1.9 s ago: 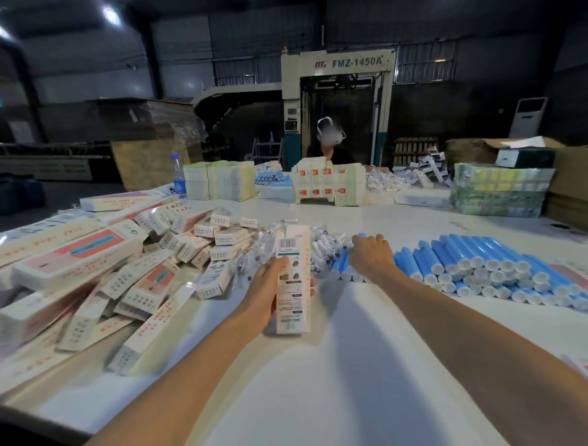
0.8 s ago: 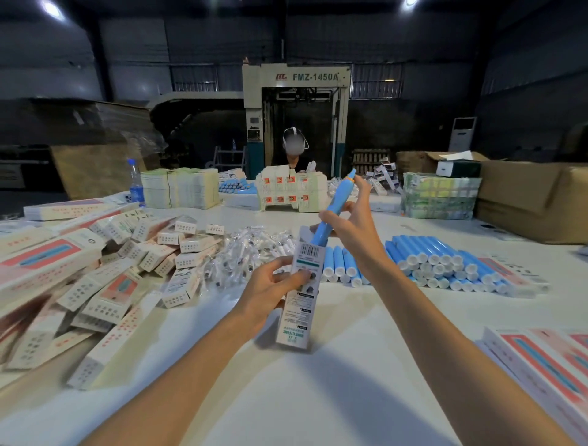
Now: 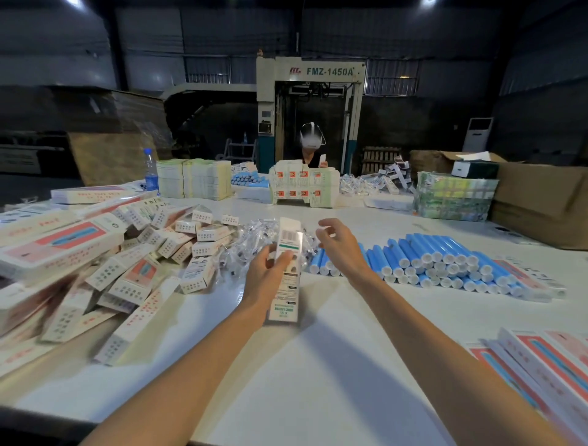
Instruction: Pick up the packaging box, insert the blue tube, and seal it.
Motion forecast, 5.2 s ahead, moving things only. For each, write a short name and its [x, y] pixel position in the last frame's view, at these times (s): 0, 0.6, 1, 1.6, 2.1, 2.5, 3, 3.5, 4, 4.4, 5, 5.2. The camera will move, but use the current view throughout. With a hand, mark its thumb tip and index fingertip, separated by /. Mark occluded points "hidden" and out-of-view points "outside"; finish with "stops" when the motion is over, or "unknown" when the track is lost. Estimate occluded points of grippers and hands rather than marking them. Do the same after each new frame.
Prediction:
white and pink packaging box: [287, 273] [257, 265] [281, 266] [319, 282] [317, 286] [314, 281] [314, 287] [324, 301] [321, 300] [322, 300] [319, 304] [313, 317]
wrapped white brush head: hidden hidden [311, 244] [344, 206] hidden hidden hidden hidden hidden hidden hidden hidden
left hand: [288, 250]/[285, 244] [245, 244]/[246, 242] [274, 245]/[270, 242] [324, 265]/[315, 256] [323, 264]/[314, 257] [317, 262]/[306, 243] [322, 263]/[315, 237] [333, 277]/[328, 248] [333, 272]/[326, 244] [334, 274]/[326, 245] [326, 266]/[322, 245] [315, 253]/[312, 253]
right hand: [320, 227]/[319, 222] [268, 245]/[272, 247] [319, 245]/[315, 245] [339, 210]/[353, 185] [316, 229]/[315, 228] [322, 254]/[328, 229] [324, 257]/[323, 245] [345, 246]/[345, 242] [343, 237]/[342, 243] [341, 246]/[340, 252] [331, 255]/[333, 254] [325, 261]/[325, 262]

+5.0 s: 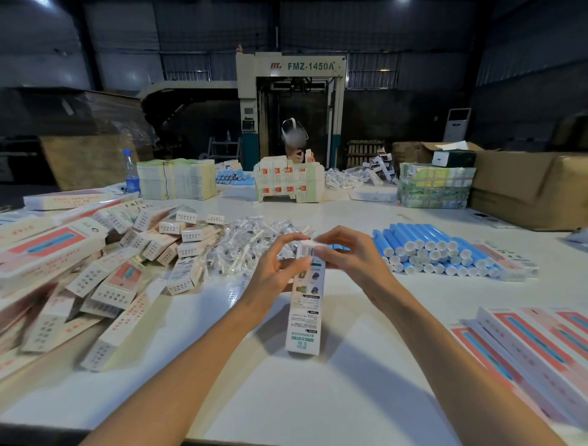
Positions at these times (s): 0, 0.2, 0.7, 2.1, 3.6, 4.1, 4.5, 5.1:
white and pink packaging box: [307, 297] [302, 310] [297, 312] [513, 360] [498, 336] stops
white and pink packaging box: [124, 324] [124, 324] [124, 324] [124, 324] [209, 280] [277, 272] [280, 274] [284, 279]
left hand: [311, 258]/[307, 238] [300, 246]/[297, 247] [302, 248]/[295, 258] [332, 297]/[351, 295] [227, 242]/[212, 237] [289, 253]/[288, 251] [291, 257]/[292, 249] [300, 259]/[296, 252]
right hand: [316, 248]/[318, 247] [310, 254]/[310, 255] [310, 254]/[309, 262] [453, 342]/[476, 313] [339, 263]/[336, 266] [350, 242]/[348, 242] [348, 241]/[350, 233] [296, 196]/[317, 160]

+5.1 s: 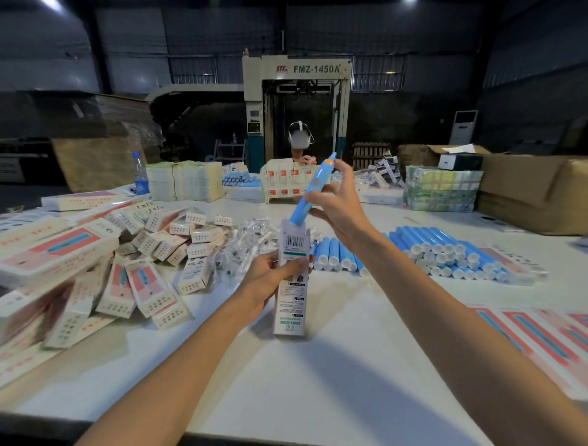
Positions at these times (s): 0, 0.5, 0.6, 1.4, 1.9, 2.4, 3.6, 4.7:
white and pink packaging box: [293, 280] [282, 279] [271, 274] [256, 267] [294, 280] [295, 279] [299, 279] [299, 289]
wrapped white brush head: hidden hidden hidden [303, 236] [328, 207] [301, 208] hidden hidden
left hand: [308, 260]/[305, 253] [294, 256]/[291, 252] [279, 252]/[274, 248] [261, 246]/[256, 241] [308, 259]/[303, 253] [311, 258]/[308, 252] [311, 254]/[297, 230] [313, 263]/[302, 235]
right hand: [304, 199]/[325, 164] [295, 230]/[293, 225] [304, 227]/[301, 222] [312, 253]/[303, 248] [325, 205]/[329, 188] [297, 206]/[307, 190] [308, 247]/[304, 239] [311, 230]/[310, 235]

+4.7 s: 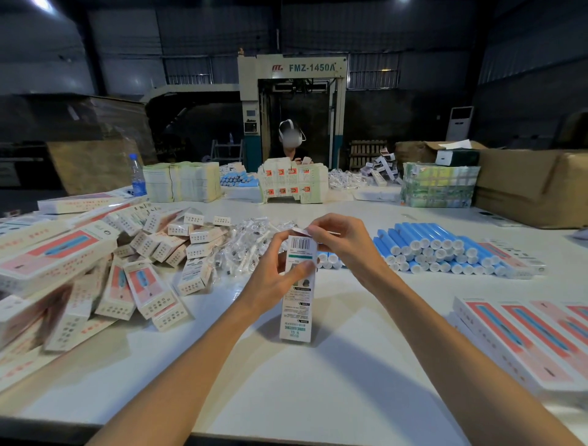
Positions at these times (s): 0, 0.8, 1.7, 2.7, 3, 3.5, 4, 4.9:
white and pink packaging box: [299, 287] [297, 292] [287, 297] [307, 286] [352, 296] [560, 264] outside outside
left hand: [312, 261]/[301, 233] [312, 264]/[294, 235] [294, 244]/[293, 242] [295, 235]/[296, 233] [319, 248]/[319, 241] [390, 291]/[404, 288] [468, 306]/[488, 308] [465, 302]/[486, 305]
right hand: [310, 229]/[309, 233] [309, 234]/[308, 238] [305, 243]/[298, 239] [308, 237]/[296, 237] [339, 273]/[334, 250] [518, 249]/[517, 229] outside outside

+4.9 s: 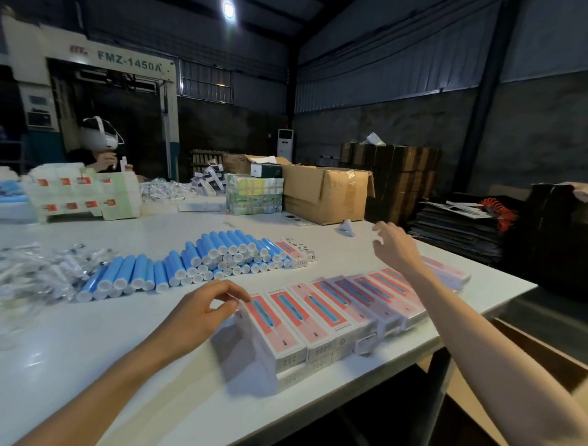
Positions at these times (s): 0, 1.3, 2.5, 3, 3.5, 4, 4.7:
blue tube: hidden hidden hidden [143, 255] [20, 208] hidden hidden
left hand: [235, 301]/[248, 300] outside [6, 290]/[12, 283] outside/[2, 292] [12, 309]/[2, 291] outside outside
right hand: [377, 241]/[375, 230] [46, 332]/[21, 332] [143, 263]/[146, 255] [139, 260]/[150, 260] [7, 216]/[43, 150] outside outside

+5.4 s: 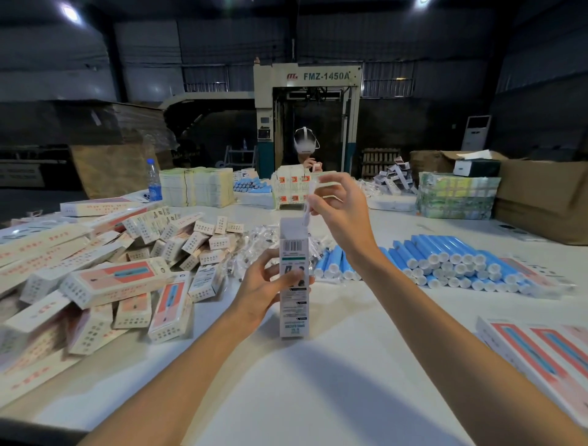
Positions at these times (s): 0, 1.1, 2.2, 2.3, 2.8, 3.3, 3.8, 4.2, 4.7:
white and pink packaging box: [294, 280] [293, 280] [298, 290] [298, 292] [300, 298] [297, 298] [300, 303] stops
left hand: [303, 274]/[289, 260] [302, 266]/[282, 229] [305, 274]/[293, 240] [305, 274]/[292, 241] [308, 278]/[298, 245] [306, 277]/[293, 243] [312, 282]/[290, 242] [310, 279]/[297, 244] [312, 279]/[299, 247]
right hand: [310, 195]/[320, 180] [302, 255]/[305, 231] [315, 235]/[311, 235] [316, 238]/[311, 239] [316, 238]/[316, 238] [307, 239]/[306, 243] [310, 242]/[305, 246] [315, 248]/[309, 242] [316, 251]/[309, 247]

